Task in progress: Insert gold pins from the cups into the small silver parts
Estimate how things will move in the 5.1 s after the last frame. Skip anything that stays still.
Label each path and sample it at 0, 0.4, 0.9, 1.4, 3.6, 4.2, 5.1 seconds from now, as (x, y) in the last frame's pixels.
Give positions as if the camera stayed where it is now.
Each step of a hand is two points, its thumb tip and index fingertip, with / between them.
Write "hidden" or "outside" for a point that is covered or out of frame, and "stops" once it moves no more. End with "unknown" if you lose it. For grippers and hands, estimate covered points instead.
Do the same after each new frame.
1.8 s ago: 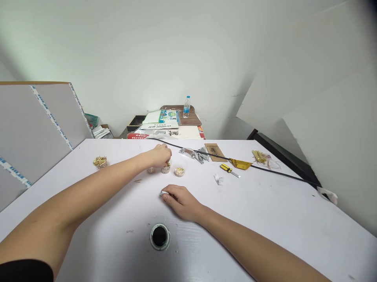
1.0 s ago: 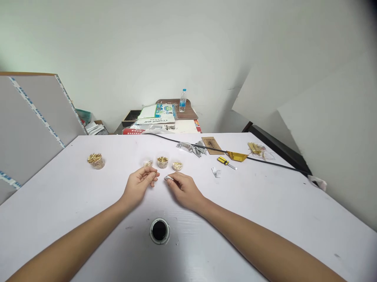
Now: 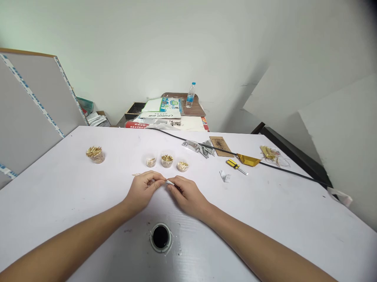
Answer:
small gold pin: hidden hidden hidden hidden hidden (152, 155) (169, 182)
left hand: (163, 180)/(165, 182) (163, 180)/(165, 182) (166, 183)/(169, 185) (164, 183)/(165, 184) (149, 160)/(151, 161) (151, 156)/(152, 158) (168, 184)/(166, 177)
right hand: (168, 185)/(164, 187) (168, 186)/(163, 186) (170, 185)/(166, 188) (168, 185)/(166, 185) (172, 181)/(172, 188) (171, 182)/(171, 189) (171, 182)/(169, 185)

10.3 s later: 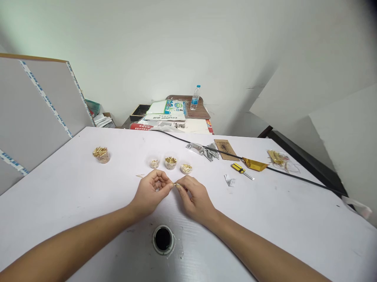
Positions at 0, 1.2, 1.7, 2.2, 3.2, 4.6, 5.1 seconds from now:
small silver tube part: (178, 186) (178, 185) (183, 184) (180, 181) (184, 182) (185, 180) (180, 184)

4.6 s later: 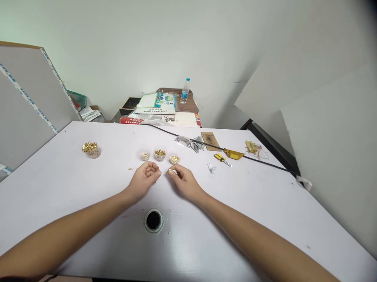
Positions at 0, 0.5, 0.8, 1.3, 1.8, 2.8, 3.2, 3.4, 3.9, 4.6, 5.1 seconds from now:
small silver tube part: (173, 172) (168, 176) (167, 179) stops
left hand: (163, 174)/(158, 172) (163, 178)/(158, 175) (163, 177)/(157, 175) (162, 176)/(158, 176) (163, 178)/(158, 176) (164, 180)/(157, 177) (164, 178)/(156, 177) (163, 177)/(155, 178) stops

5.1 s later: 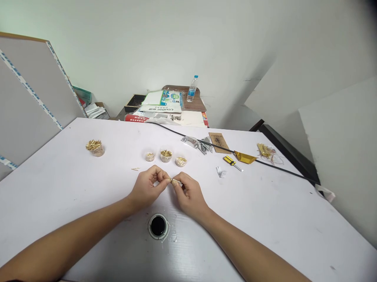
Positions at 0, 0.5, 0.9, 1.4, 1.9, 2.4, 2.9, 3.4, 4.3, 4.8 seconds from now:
left hand: (168, 180)/(159, 181) (169, 181)/(160, 183) (167, 181)/(171, 179) (168, 182)/(168, 183) (167, 180)/(169, 181) (168, 180)/(168, 184) stops

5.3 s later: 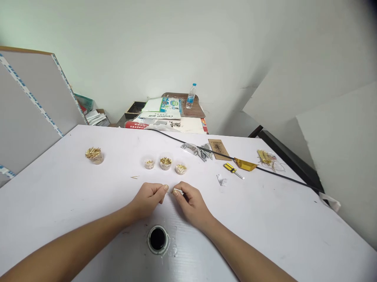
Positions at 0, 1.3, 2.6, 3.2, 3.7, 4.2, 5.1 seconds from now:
small silver tube part: (178, 190) (183, 183) (214, 171) (177, 196) (172, 199) (175, 198) (175, 195)
left hand: (168, 187)/(158, 202) (167, 189)/(168, 194) (203, 210)/(203, 213) (170, 193)/(169, 187) (160, 199)/(161, 207) (160, 199)/(162, 204) (167, 196)/(164, 209)
right hand: (174, 191)/(172, 197) (180, 182)/(178, 187) (214, 170)/(210, 174) (174, 197)/(171, 200) (173, 201)/(170, 205) (172, 199)/(171, 205) (172, 195)/(168, 201)

